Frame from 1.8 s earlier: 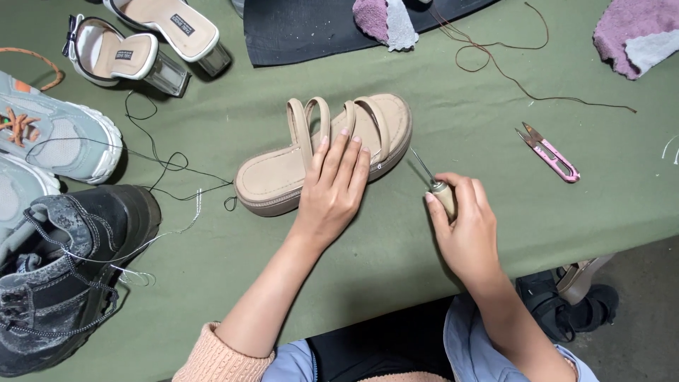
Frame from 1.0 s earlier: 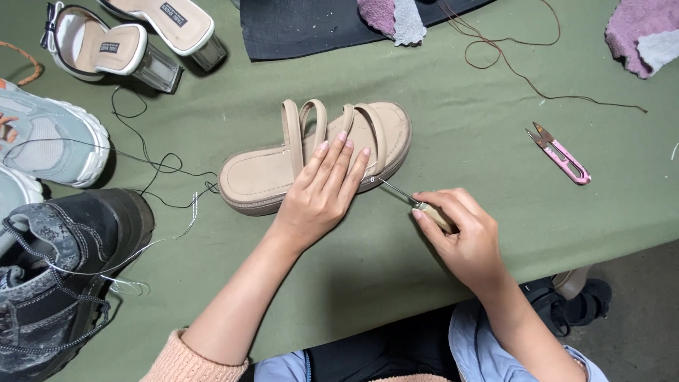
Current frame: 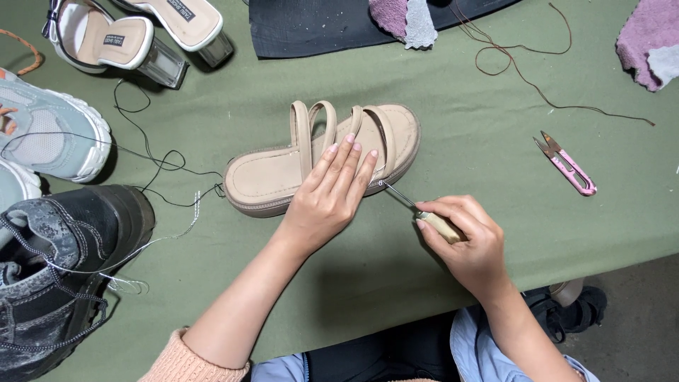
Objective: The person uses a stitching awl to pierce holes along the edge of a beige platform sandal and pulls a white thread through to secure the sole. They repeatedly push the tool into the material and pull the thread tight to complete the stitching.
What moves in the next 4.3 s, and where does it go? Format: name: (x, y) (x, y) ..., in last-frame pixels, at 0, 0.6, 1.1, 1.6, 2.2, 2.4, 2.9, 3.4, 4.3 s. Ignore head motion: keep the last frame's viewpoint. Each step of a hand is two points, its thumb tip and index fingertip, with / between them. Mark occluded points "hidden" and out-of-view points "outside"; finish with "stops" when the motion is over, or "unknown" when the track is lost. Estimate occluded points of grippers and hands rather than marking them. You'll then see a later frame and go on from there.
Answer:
beige platform sandal: (324, 167) (323, 167) (323, 166) (323, 163) (326, 182) (327, 184) (329, 187) stops
wooden-handled stitching awl: (425, 218) (423, 217) (424, 216) (418, 208) (415, 204) (422, 214) (433, 224) (440, 230) (437, 234)
white stitching thread: (381, 184) (380, 183) (381, 182) (382, 170) (379, 163) (372, 171) (378, 180) (385, 187) (388, 187)
left hand: (363, 175)/(377, 153) (364, 175)/(376, 153) (362, 174)/(376, 154) (356, 167)/(367, 145) (374, 185)/(360, 152) (378, 190)/(363, 155) (360, 203)/(367, 165) stops
right hand: (421, 217)/(422, 203) (418, 216)/(419, 202) (417, 215)/(419, 201) (415, 207)/(413, 195) (415, 208)/(411, 193) (416, 218)/(416, 204) (428, 227)/(425, 215) (437, 234)/(434, 222) (431, 239)/(428, 225)

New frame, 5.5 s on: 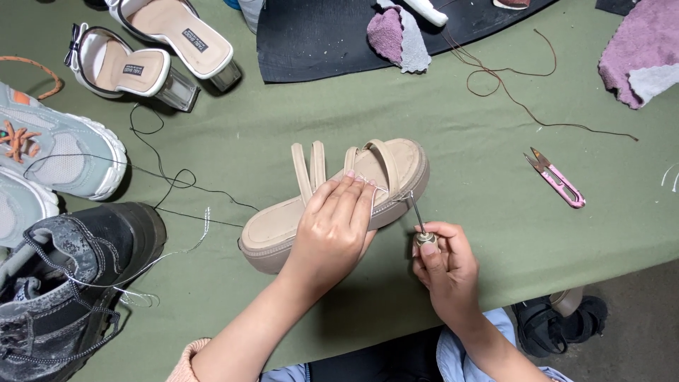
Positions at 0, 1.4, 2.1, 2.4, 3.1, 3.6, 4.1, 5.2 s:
wooden-handled stitching awl: (425, 239) (467, 225) (433, 250) (435, 247) (433, 293) (472, 211) (496, 205) (496, 205)
white stitching thread: (393, 198) (394, 234) (391, 235) (392, 233) (386, 257) (380, 262) (380, 262) (376, 247)
left hand: (364, 221)/(370, 187) (375, 203)/(365, 206) (375, 205)/(364, 210) (375, 205)/(364, 210) (372, 203)/(364, 212) (371, 199)/(363, 204) (360, 252)/(357, 240) (358, 225)/(369, 217)
right hand: (428, 244)/(420, 233) (470, 228)/(466, 209) (433, 256)/(431, 246) (434, 253)/(434, 241) (433, 303)/(418, 296) (461, 223)/(469, 199) (431, 204)/(434, 192) (380, 213)/(394, 207)

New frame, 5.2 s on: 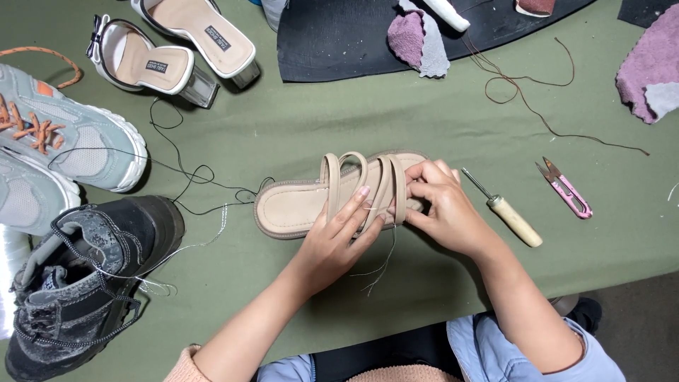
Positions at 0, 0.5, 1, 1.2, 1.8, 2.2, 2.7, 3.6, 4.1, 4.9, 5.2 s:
beige platform sandal: (346, 197) (348, 199) (352, 203) (353, 203) (360, 218) (362, 231) (360, 236) (361, 217) stops
wooden-handled stitching awl: (501, 207) (501, 207) (550, 183) (538, 184) (503, 223) (482, 200) (417, 212) (472, 222) (465, 240) (470, 246) (477, 241)
white stitching thread: (389, 249) (388, 249) (399, 249) (399, 249) (414, 222) (422, 247) (425, 267) (420, 226) (416, 213) (421, 220) (421, 220)
left hand: (372, 227)/(383, 219) (372, 226)/(385, 219) (376, 244)/(386, 225) (382, 242)/(389, 224) (383, 235)/(394, 211) (393, 247)/(398, 233) (402, 266)/(403, 247) (397, 225)/(397, 209) (400, 219)/(396, 195) (390, 209)/(400, 192) (387, 209)/(397, 191)
right hand: (392, 215)/(406, 209) (406, 205)/(411, 201) (520, 211)/(562, 187) (542, 200)/(560, 185) (472, 223)/(468, 216) (450, 204)/(449, 199) (423, 229)/(414, 217) (445, 221)/(445, 216) (483, 246)/(463, 213) (482, 265)/(468, 242) (489, 257)/(471, 241)

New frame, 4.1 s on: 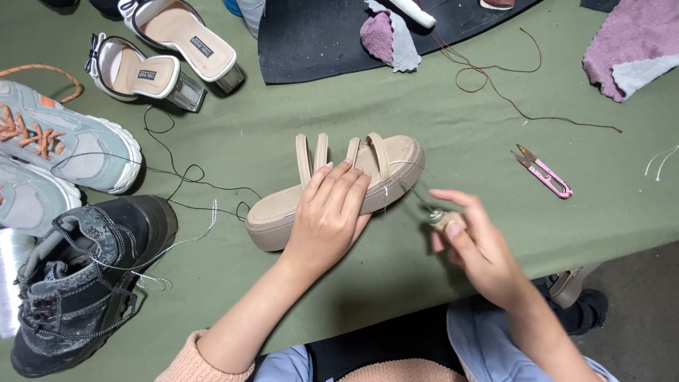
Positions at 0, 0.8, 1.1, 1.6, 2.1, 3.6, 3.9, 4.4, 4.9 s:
wooden-handled stitching awl: (440, 220) (442, 220) (447, 214) (429, 203) (424, 202) (424, 218) (426, 220) (424, 223) (432, 251)
left hand: (373, 200)/(367, 177) (361, 190)/(371, 175) (359, 190)/(369, 174) (356, 188)/(370, 174) (360, 186)/(368, 172) (346, 191)/(364, 169) (348, 189)/(365, 169) (353, 189)/(366, 170) (371, 203)/(375, 179)
right hand: (454, 222)/(435, 193) (450, 237)/(436, 216) (455, 228)/(437, 214) (468, 222)/(444, 226) (471, 222)/(440, 228) (424, 233)/(418, 214) (425, 234)/(419, 218) (424, 236)/(417, 219) (427, 261)/(425, 241)

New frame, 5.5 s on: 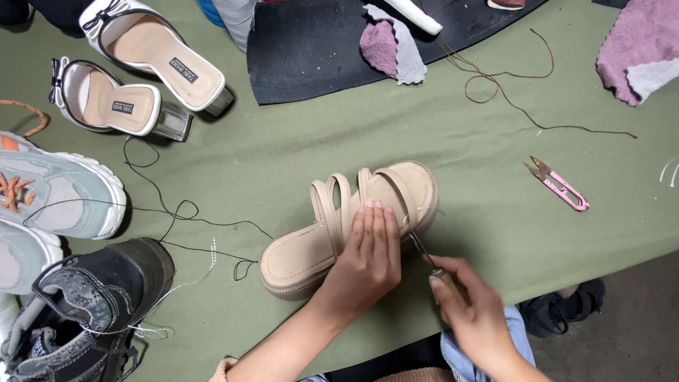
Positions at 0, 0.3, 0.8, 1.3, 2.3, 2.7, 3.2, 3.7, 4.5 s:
beige platform sandal: (349, 231) (351, 231) (348, 230) (348, 229) (342, 224) (340, 224) (338, 223) (337, 221) (332, 212)
wooden-handled stitching awl: (439, 277) (439, 263) (434, 263) (433, 255) (433, 251) (428, 258) (432, 253) (427, 240) (428, 249)
left hand: (387, 237)/(390, 209) (389, 239)/(390, 208) (385, 236)/(387, 206) (383, 233)/(386, 205) (378, 220)/(381, 201) (380, 222)/(379, 202) (380, 218)/(380, 200) (378, 221)/(377, 198) (369, 211)/(369, 189)
right hand: (435, 282)/(427, 261) (437, 276)/(436, 249) (434, 269)/(431, 249) (436, 262)/(431, 241) (435, 259)/(432, 239) (431, 265)/(426, 247) (432, 256)/(428, 237) (425, 250)/(427, 233) (436, 249)/(417, 240)

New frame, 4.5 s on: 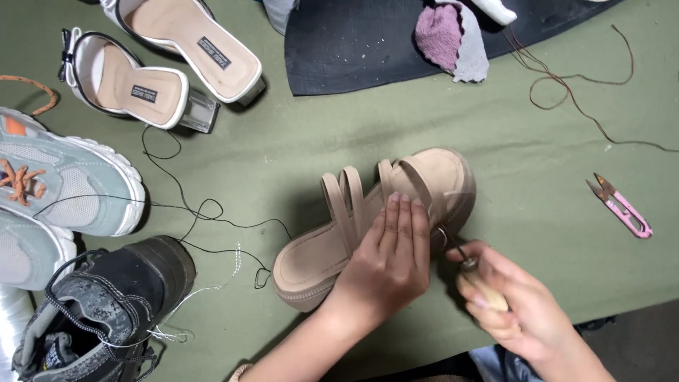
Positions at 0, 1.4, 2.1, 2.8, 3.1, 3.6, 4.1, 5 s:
wooden-handled stitching awl: (473, 274) (467, 253) (461, 254) (469, 275) stops
white stitching thread: (441, 235) (441, 235) (441, 235) (454, 243) (456, 241) (447, 244) (450, 209) (438, 210)
left hand: (418, 233)/(418, 205) (417, 235)/(415, 203) (421, 235)/(420, 207) (423, 243)/(424, 218) (423, 242)/(424, 217) (424, 242)/(424, 217) (424, 244)/(425, 217) (426, 248)/(426, 220)
right hand: (480, 272)/(456, 257) (453, 255)/(470, 245) (446, 258)/(463, 245) (480, 208)/(479, 210) (471, 210)/(479, 199) (460, 229)/(466, 219) (449, 186)/(457, 182) (427, 180)/(432, 176)

